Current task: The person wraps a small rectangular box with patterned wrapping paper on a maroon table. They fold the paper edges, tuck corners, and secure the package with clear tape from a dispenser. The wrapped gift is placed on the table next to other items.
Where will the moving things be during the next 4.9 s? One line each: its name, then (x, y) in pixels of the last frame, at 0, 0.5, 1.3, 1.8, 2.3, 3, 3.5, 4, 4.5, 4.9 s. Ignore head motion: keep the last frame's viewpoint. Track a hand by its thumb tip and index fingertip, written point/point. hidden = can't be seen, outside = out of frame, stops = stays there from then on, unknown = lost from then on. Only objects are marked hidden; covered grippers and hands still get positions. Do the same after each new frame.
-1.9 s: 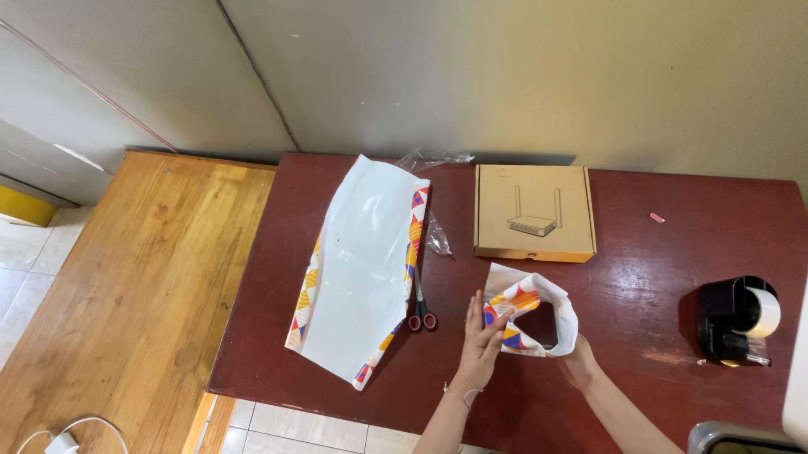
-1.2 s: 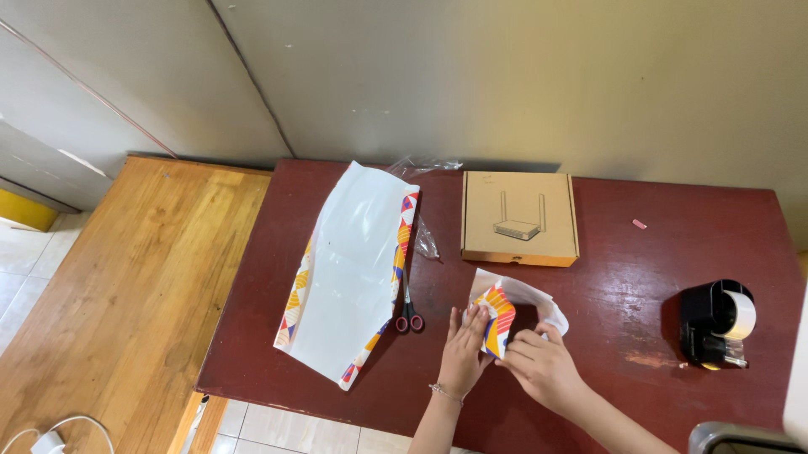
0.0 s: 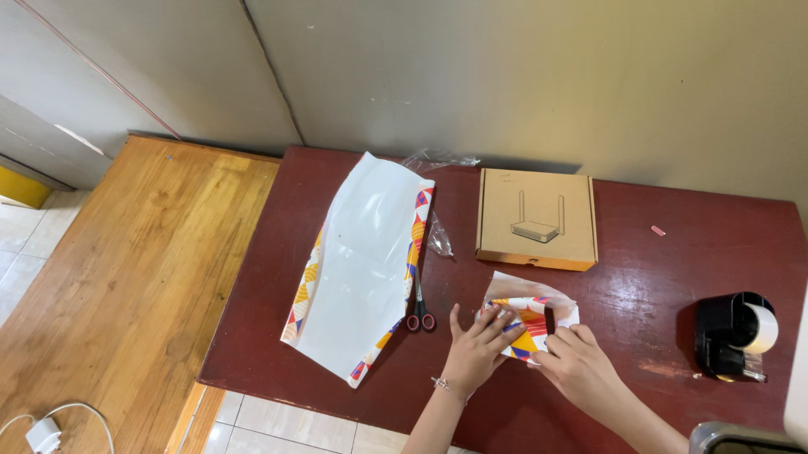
left hand: (507, 352)/(523, 327) (515, 358)/(530, 325) (516, 358)/(534, 335) (516, 346)/(526, 324) (550, 339)/(523, 327) (521, 320)/(512, 325) (497, 319)/(509, 311) (501, 324)/(501, 279) (506, 336)/(502, 278) (498, 332)/(501, 276)
right hand: (536, 367)/(536, 358) (525, 310)/(532, 272) (531, 291)/(535, 286) (538, 282)/(534, 273) (576, 306)/(553, 296) (567, 307)/(544, 300) (570, 309)/(553, 295) (577, 305)/(552, 292) (565, 302)/(542, 292) (559, 302)/(538, 289)

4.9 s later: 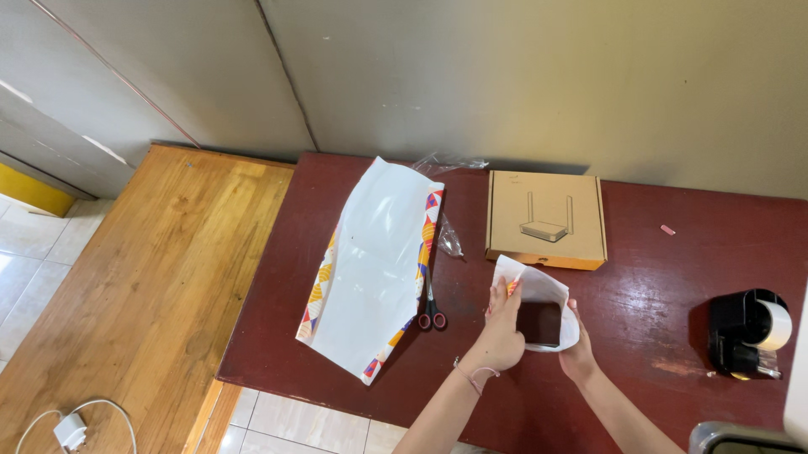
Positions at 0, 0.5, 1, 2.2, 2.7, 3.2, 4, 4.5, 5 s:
left hand: (513, 335)/(517, 279) (557, 353)/(557, 354) (537, 373)/(480, 294) (523, 337)/(510, 311) (517, 327)/(500, 300) (512, 317)/(502, 295) (505, 323)/(503, 301) (506, 316)/(496, 291) (505, 328)/(492, 289)
right hand: (574, 308)/(552, 295) (588, 304)/(554, 294) (575, 323)/(557, 309) (535, 327)/(532, 324) (541, 319)/(539, 313) (543, 322)/(542, 320) (546, 317)/(540, 322) (544, 325)/(535, 320) (539, 323)/(532, 318)

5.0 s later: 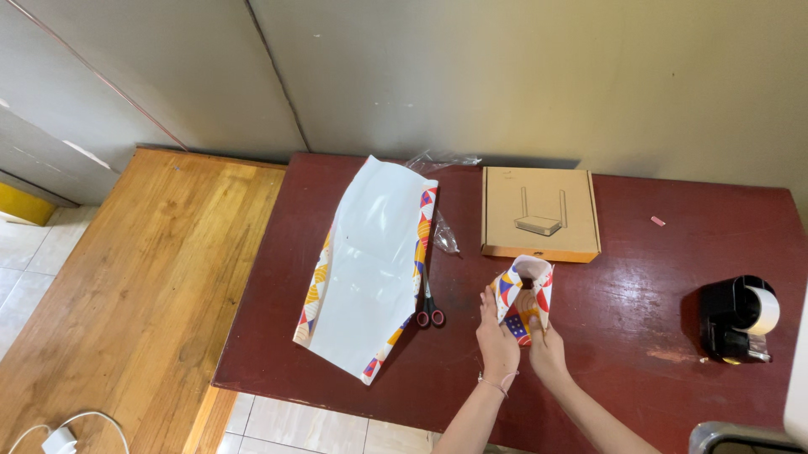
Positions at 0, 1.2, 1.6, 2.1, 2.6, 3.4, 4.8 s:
small box in patterned wrapping paper: (524, 303) (529, 305) (530, 305) (531, 311) (538, 315) (535, 322) (529, 319)
left hand: (500, 323)/(486, 286) (503, 314)/(484, 284) (504, 307)/(485, 283) (502, 298)/(491, 271) (516, 307)/(507, 268) (505, 310)/(481, 278) (505, 347)/(532, 317)
right hand: (534, 317)/(527, 313) (535, 309)/(532, 312) (537, 306)/(537, 306) (548, 298)/(545, 300) (545, 317)/(556, 285) (551, 322)/(555, 282) (563, 321)/(541, 309)

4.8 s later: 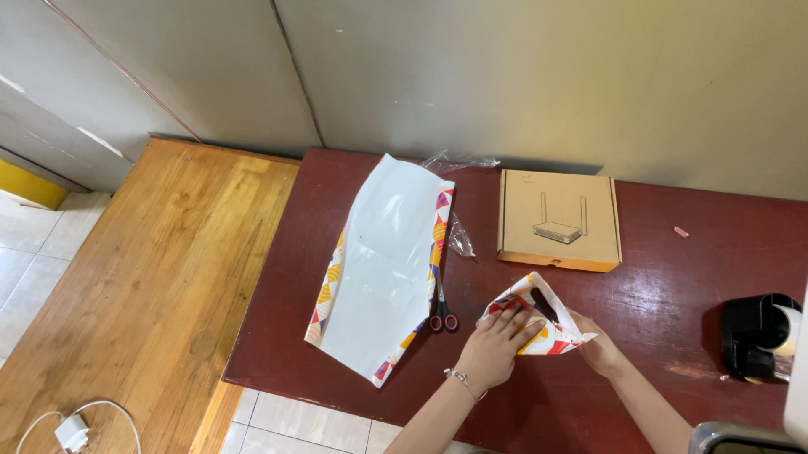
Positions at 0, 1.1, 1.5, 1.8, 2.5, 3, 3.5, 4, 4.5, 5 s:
small box in patterned wrapping paper: (535, 320) (528, 328) (523, 326) (520, 323) (518, 327) (528, 331) (528, 335) (523, 339) stops
left hand: (511, 350)/(540, 320) (513, 346)/(525, 325) (514, 361)/(515, 327) (517, 358)/(507, 328) (511, 334)/(513, 327) (528, 305)/(517, 304) (510, 312)/(512, 302) (507, 325)/(505, 306) (495, 330)/(507, 311) (499, 327)/(503, 312)
right hand: (570, 322)/(547, 309) (553, 328)/(529, 318) (573, 303)/(535, 296) (560, 312)/(527, 319) (524, 304)/(516, 291) (529, 310)/(523, 296) (529, 311)/(521, 303) (526, 314)/(514, 307) (529, 318)/(514, 311) (522, 319)/(511, 305)

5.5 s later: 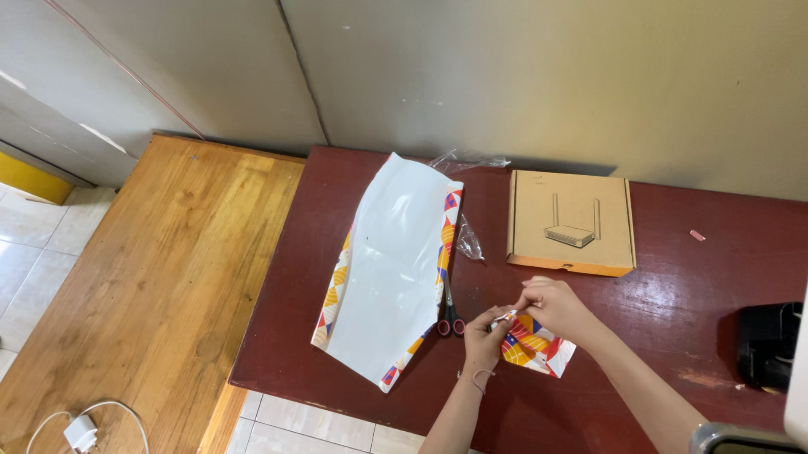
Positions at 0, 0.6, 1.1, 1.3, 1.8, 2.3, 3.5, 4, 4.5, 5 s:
small box in patterned wrapping paper: (535, 342) (536, 331) (535, 323) stops
left hand: (510, 320)/(512, 311) (518, 329)/(522, 320) (526, 360)/(527, 323) (534, 369)/(521, 325) (523, 350)/(523, 340) (522, 350)/(522, 341) (524, 359)/(525, 334) (521, 352)/(521, 347) (527, 358)/(529, 344) (529, 355)/(515, 351)
right hand: (524, 310)/(519, 305) (584, 349)/(575, 323) (560, 354)/(559, 329) (543, 370)/(537, 342) (570, 363)/(556, 348) (561, 359)/(552, 347) (568, 349)/(554, 334) (566, 346)/(556, 336) (568, 346)/(552, 338) (560, 347)/(550, 334)

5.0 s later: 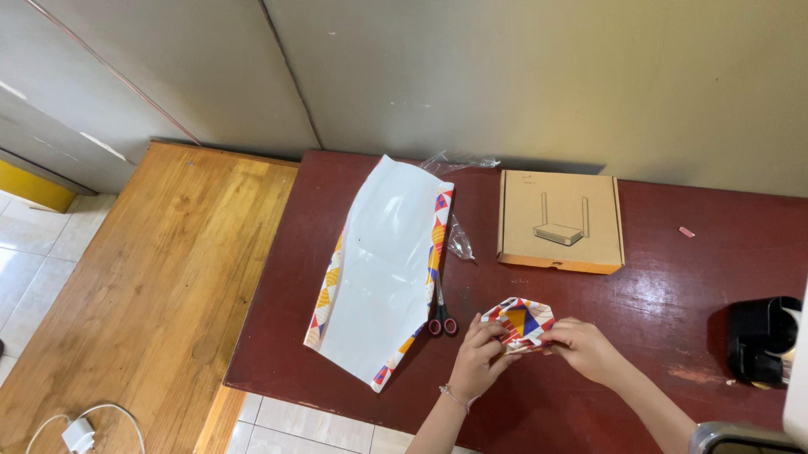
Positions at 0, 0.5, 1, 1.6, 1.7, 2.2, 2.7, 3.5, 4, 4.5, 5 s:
small box in patterned wrapping paper: (518, 325) (513, 323) (515, 325) (518, 333) (517, 333) (518, 329) (515, 332) (524, 340) (524, 347) (524, 343) (516, 338)
left hand: (517, 359)/(504, 354) (509, 349)/(498, 348) (512, 358)/(506, 346) (510, 364)/(501, 358) (510, 364)/(501, 357) (508, 361)/(491, 354) (490, 360)/(483, 350) (510, 326)/(509, 308) (503, 325)/(507, 315) (497, 325)/(492, 302) (506, 365)/(509, 353)
right hand: (549, 350)/(539, 337) (550, 343)/(538, 331) (552, 355)/(549, 342) (554, 362)/(550, 356) (553, 362)/(549, 355) (556, 359)/(549, 352) (551, 363)/(545, 356) (538, 325)/(533, 313) (545, 329)/(530, 318) (556, 335)/(561, 310) (542, 373)/(528, 356)

